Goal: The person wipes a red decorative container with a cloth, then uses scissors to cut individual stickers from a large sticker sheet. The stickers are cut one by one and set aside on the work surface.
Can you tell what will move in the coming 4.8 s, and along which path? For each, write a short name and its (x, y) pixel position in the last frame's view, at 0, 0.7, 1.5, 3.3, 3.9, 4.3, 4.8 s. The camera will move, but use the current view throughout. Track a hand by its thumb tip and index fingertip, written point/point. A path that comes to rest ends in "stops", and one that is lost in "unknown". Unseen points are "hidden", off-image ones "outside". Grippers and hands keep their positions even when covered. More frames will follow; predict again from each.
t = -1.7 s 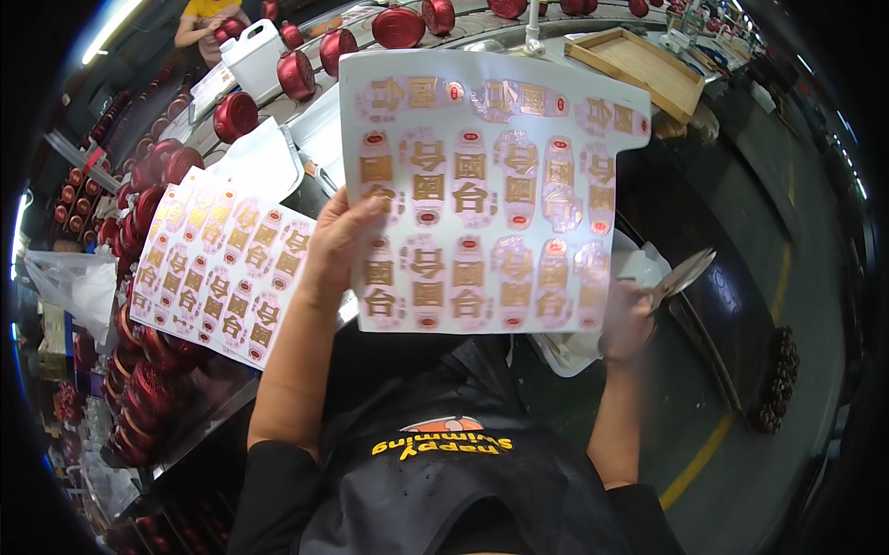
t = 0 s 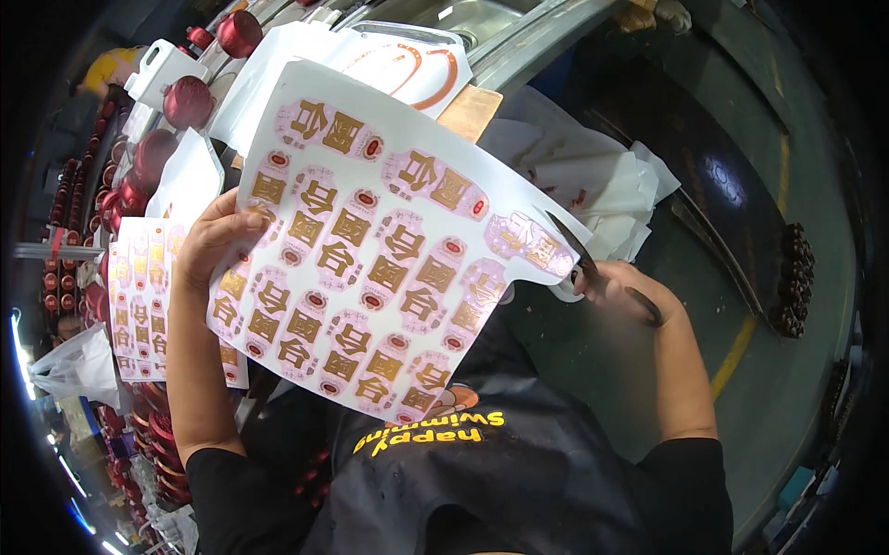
large scissors with black handles: (590, 269) (570, 250) (557, 239) (571, 261) (564, 125) (561, 155) (531, 174)
sticker sheet with protruding tab: (372, 250) (357, 236) (350, 229) (392, 216) (412, 236) (375, 201) (360, 240)
left hand: (254, 220)/(269, 193) (237, 204)/(258, 172) (233, 204)/(255, 169) (294, 181)/(316, 161) (214, 186)/(294, 160) (293, 276)/(304, 259) (269, 276)/(279, 262)
right hand: (599, 283)/(593, 296) (597, 262)/(561, 276) (570, 266)/(549, 265) (582, 206)/(571, 223) (534, 160)/(528, 147) (523, 189)/(522, 183) (542, 205)/(534, 205)

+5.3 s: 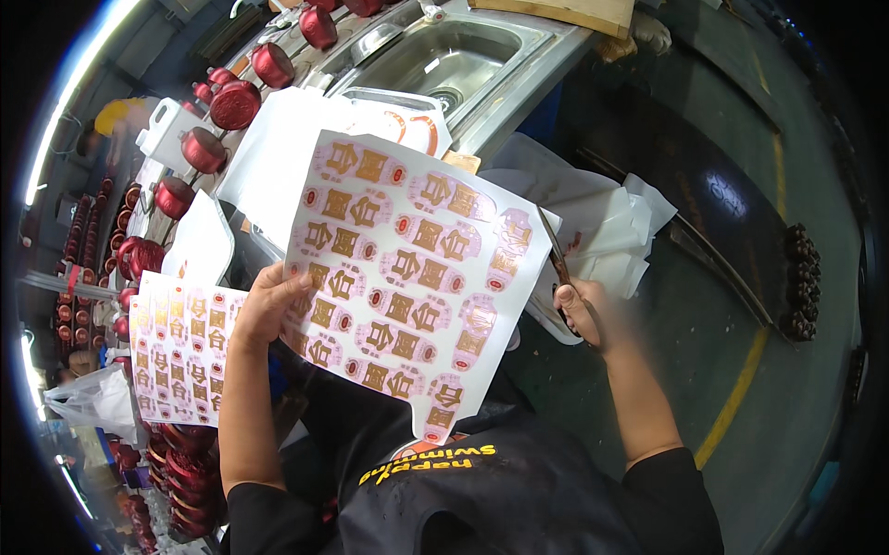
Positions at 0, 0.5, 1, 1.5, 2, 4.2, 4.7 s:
large scissors with black handles: (561, 268) (566, 257) (566, 257) (583, 243) (632, 249) (599, 8) (216, 270)
sticker sheet with protruding tab: (410, 275) (409, 274) (411, 274) (415, 273) (443, 252) hidden outside
stack of small rectangular sticker sheets: (183, 350) (183, 350) (183, 350) (183, 350) (183, 350) (243, 370) (223, 361)
left hand: (305, 279)/(315, 271) (304, 276)/(312, 268) (321, 271)/(329, 264) (326, 265)/(336, 254) (360, 249)/(372, 236) (248, 434)/(239, 422) (227, 442)/(211, 429)
right hand: (560, 287)/(560, 309) (591, 275)/(551, 285) (584, 264)/(554, 295) (596, 244)/(574, 274) (646, 279)/(597, 263) outside (203, 308)/(208, 279)

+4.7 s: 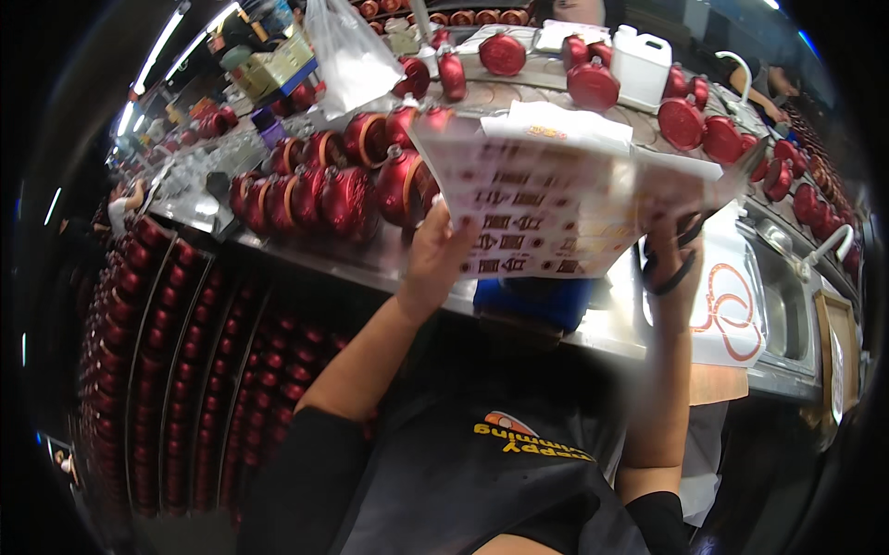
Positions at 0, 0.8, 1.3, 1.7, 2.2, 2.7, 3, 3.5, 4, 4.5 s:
large scissors with black handles: (694, 226) (648, 239) (680, 270) (710, 348) (727, 404) (695, 439) (674, 455) (645, 455) (655, 444) (673, 450)
stack of small rectangular sticker sheets: (556, 205) (538, 197) (546, 230) (605, 281) (655, 325) (661, 371) (682, 321) (694, 305) (708, 302) (699, 313)
left hand: (476, 225)/(484, 199) (474, 213)/(481, 187) (490, 214)/(504, 196) (567, 250)/(583, 242) (637, 288)/(647, 284) (667, 338)/(671, 336) (687, 285)/(689, 283) (693, 272)/(696, 266) (700, 278)/(707, 272) (695, 278)/(698, 283)
right hand: (664, 212)/(660, 199) (614, 241)/(618, 221) (663, 281)/(645, 267) (706, 372)/(678, 347) (729, 424)/(695, 406) (700, 442)/(670, 429) (675, 465)/(652, 441) (650, 471)/(619, 438) (659, 452)/(621, 435) (676, 462)/(659, 432)

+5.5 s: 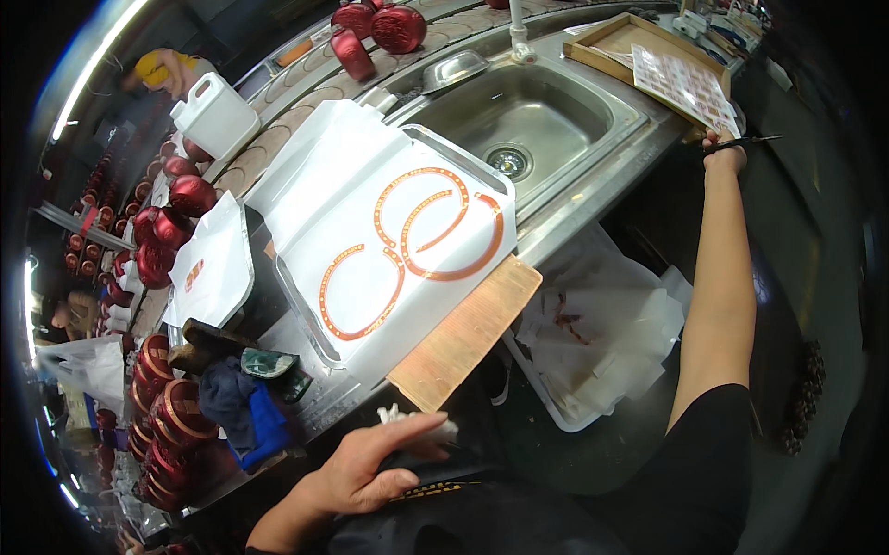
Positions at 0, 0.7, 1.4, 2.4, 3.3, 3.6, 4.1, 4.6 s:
large scissors with black handles: (736, 143) (687, 251) (599, 368) (559, 359) (559, 386) (705, 427) (730, 443) (742, 462)
large pink and gold sticker sheet: hidden hidden hidden hidden (500, 356) (566, 401) (566, 417) (505, 397)
left hand: (418, 480)/(436, 415) (417, 428)/(425, 422) (382, 275)/(363, 256) (414, 316)/(401, 321) (528, 368)/(526, 364) (461, 336)/(456, 326) (445, 338)/(448, 330) (334, 480)/(336, 460)

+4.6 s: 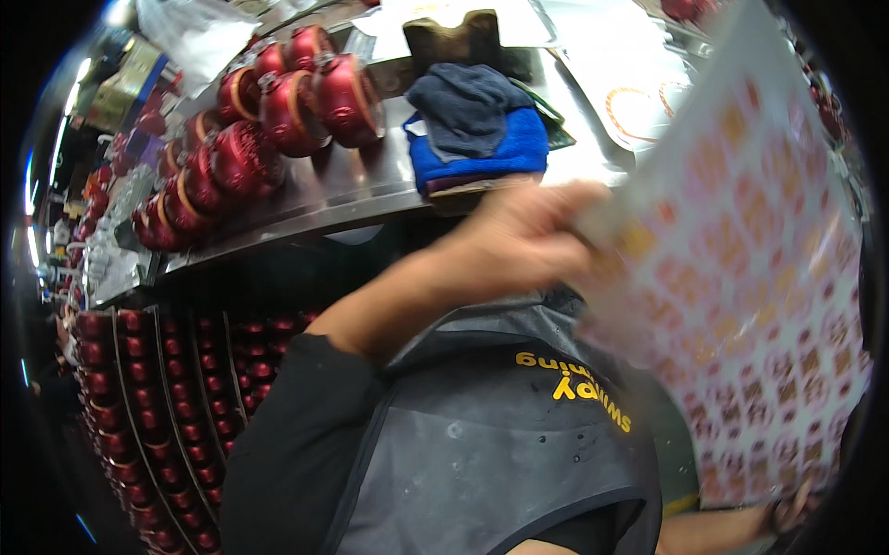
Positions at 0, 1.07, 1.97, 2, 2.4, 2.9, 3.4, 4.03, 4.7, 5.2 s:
large scissors with black handles: (792, 511) (737, 82) (632, 54) (619, 53) (558, 62) (677, 316) stops
large pink and gold sticker sheet: (736, 284) (439, 9) (357, 63) (356, 69) (252, 55) outside (188, 112) (264, 198) (335, 45) outside
left hand: (572, 258)/(606, 224) (259, 148)/(244, 115) (177, 203)/(181, 186) (182, 217)/(187, 199) (219, 268)/(222, 235) (241, 229)/(235, 187) (160, 369)/(147, 294) (162, 304)/(148, 278) (150, 266)/(170, 205) (228, 304)/(210, 246)
right hand: (795, 386)/(806, 376) (695, 67)/(697, 51) (595, 34)/(601, 46) (586, 42)/(597, 51) (543, 81)/(559, 56) outside outside outside (574, 9)/outside (558, 40)/(544, 8)

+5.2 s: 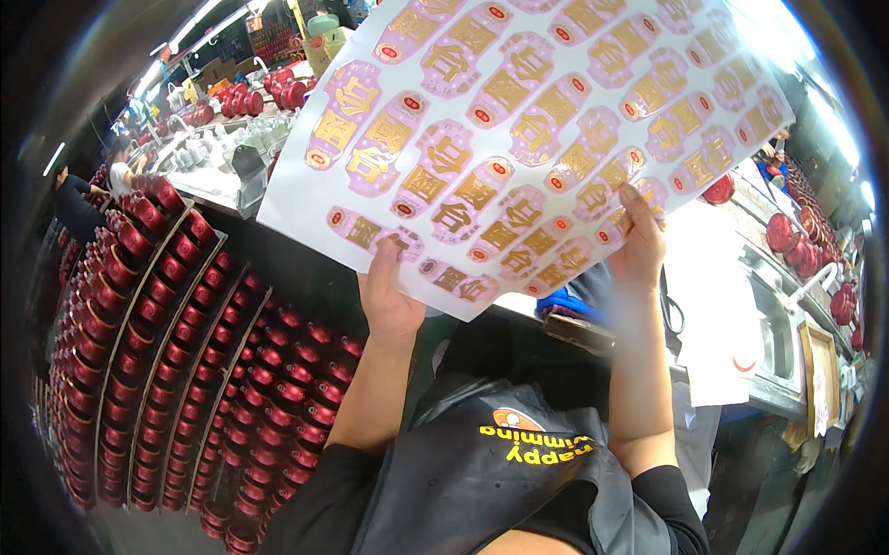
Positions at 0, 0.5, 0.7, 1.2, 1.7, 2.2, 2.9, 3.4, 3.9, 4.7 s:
large scissors with black handles: (670, 305) (670, 305) (670, 305) (670, 305) (670, 305) (646, 324) (550, 400) (550, 383) (543, 399) (542, 401)
large pink and gold sticker sheet: (535, 111) (465, 184) (456, 197) (479, 207) (455, 237) (492, 196) (496, 222) (491, 236) (486, 245) (481, 251)
left hand: (380, 248)/(382, 211) (283, 205)/(285, 185) (271, 204)/(271, 183) (299, 228)/(296, 200) (262, 219)/(281, 209) (317, 197)/(332, 185) (335, 204)/(352, 190) (331, 210)/(349, 198) (323, 219)/(339, 212) (320, 219)/(339, 210)
right hand: (626, 194)/(626, 174) (757, 239)/(696, 198) (685, 221)/(656, 200) (667, 244)/(663, 231) (686, 230)/(672, 228) (653, 342)/(663, 336) (548, 431)/(541, 408) (555, 417)/(530, 410) (537, 421)/(520, 439) (548, 427)/(518, 440)

